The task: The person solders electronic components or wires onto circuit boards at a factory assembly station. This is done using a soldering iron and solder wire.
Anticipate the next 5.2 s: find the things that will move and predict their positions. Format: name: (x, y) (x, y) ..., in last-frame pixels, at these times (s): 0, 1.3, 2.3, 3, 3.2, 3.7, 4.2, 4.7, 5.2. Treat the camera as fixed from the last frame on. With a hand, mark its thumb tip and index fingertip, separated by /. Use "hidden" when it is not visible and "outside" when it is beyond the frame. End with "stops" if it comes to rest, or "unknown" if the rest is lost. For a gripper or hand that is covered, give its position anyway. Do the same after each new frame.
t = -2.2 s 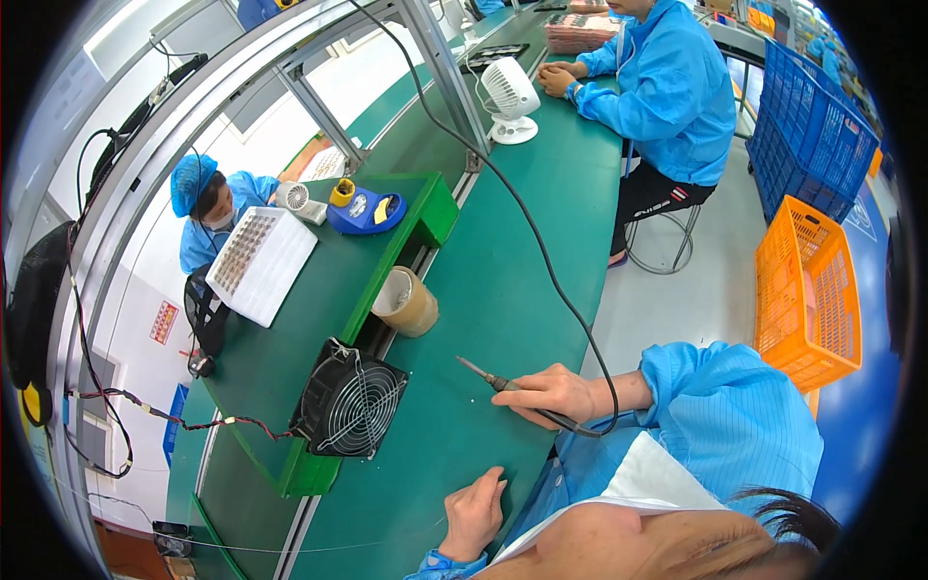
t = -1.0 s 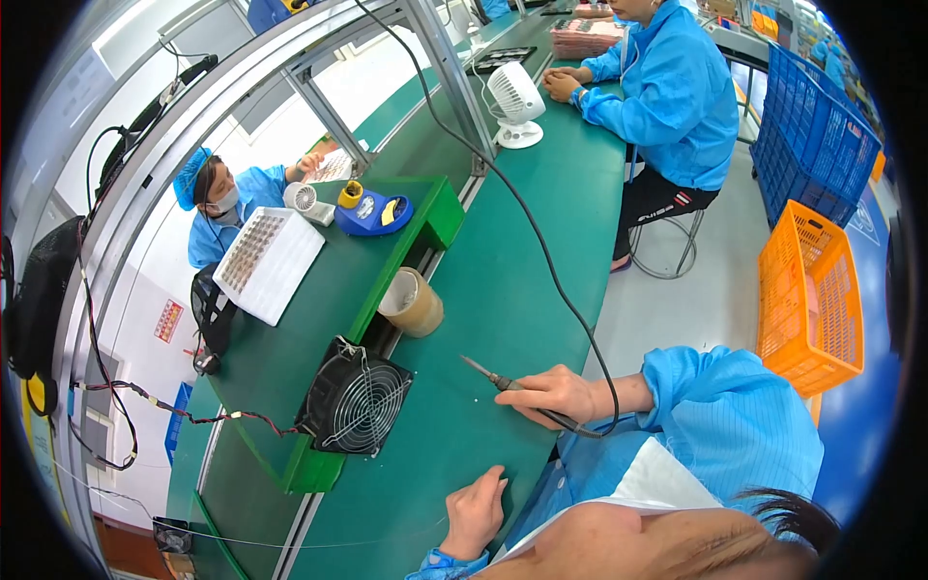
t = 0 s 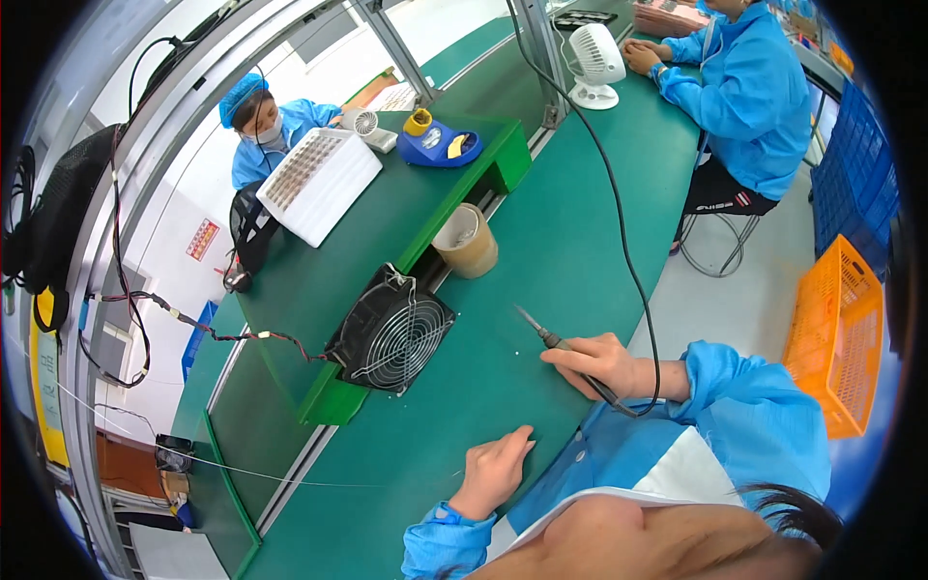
thin silver solder wire: (239, 470) (247, 490) hidden (238, 490) stops

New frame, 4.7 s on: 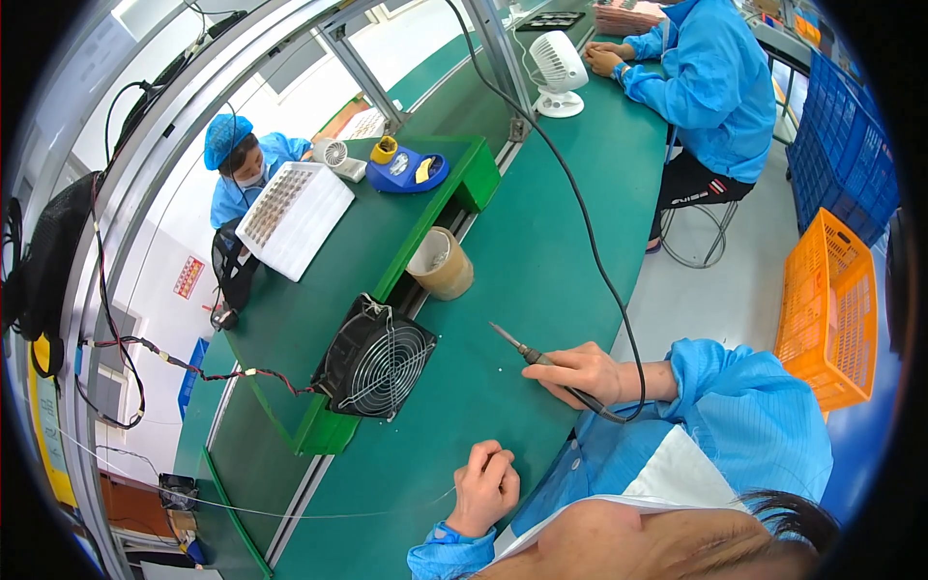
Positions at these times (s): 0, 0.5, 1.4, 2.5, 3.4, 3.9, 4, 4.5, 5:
soldering iron with black cord: (542, 361) (542, 361) (547, 358) (552, 346) (553, 344) (553, 339) (542, 351) (538, 349) (552, 360)
black tray of circuit boards: hidden hidden hidden (248, 437) (252, 430) (277, 461) (270, 523) outside (474, 521)
thin silver solder wire: (239, 509) (240, 512) (212, 487) stops
left hand: (504, 466)/(509, 458) (502, 471)/(506, 465) (512, 446)/(507, 432) (289, 519)/(296, 510) (265, 465)/(261, 455) (280, 513)/(270, 526) outside outside outside/(378, 568)
right hand: (548, 381)/(529, 370) (546, 379)/(528, 372) (557, 377)/(536, 363) (556, 361)/(539, 357) (561, 356)/(543, 352) (558, 352)/(542, 345) (549, 364)/(532, 358) (551, 368)/(530, 358) (565, 386)/(541, 369)

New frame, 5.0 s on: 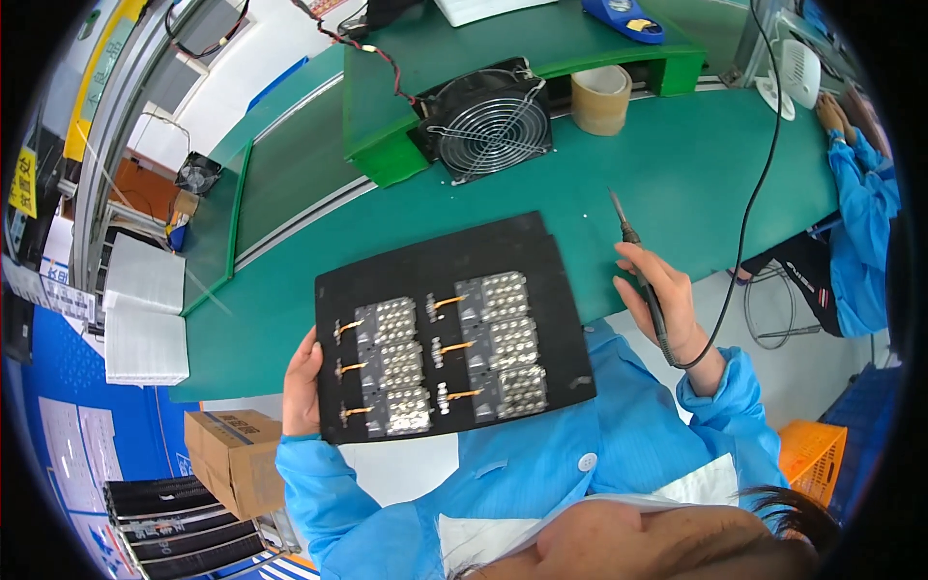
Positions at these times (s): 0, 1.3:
soldering iron with black cord: (635, 249) (617, 228)
black tray of circuit boards: (450, 333) (518, 250)
thin silver solder wire: (162, 239) (266, 216)
left hand: (318, 343)/(330, 321) (479, 294)/(492, 285)
right hand: (625, 282)/(623, 247) (605, 303)/(598, 237)

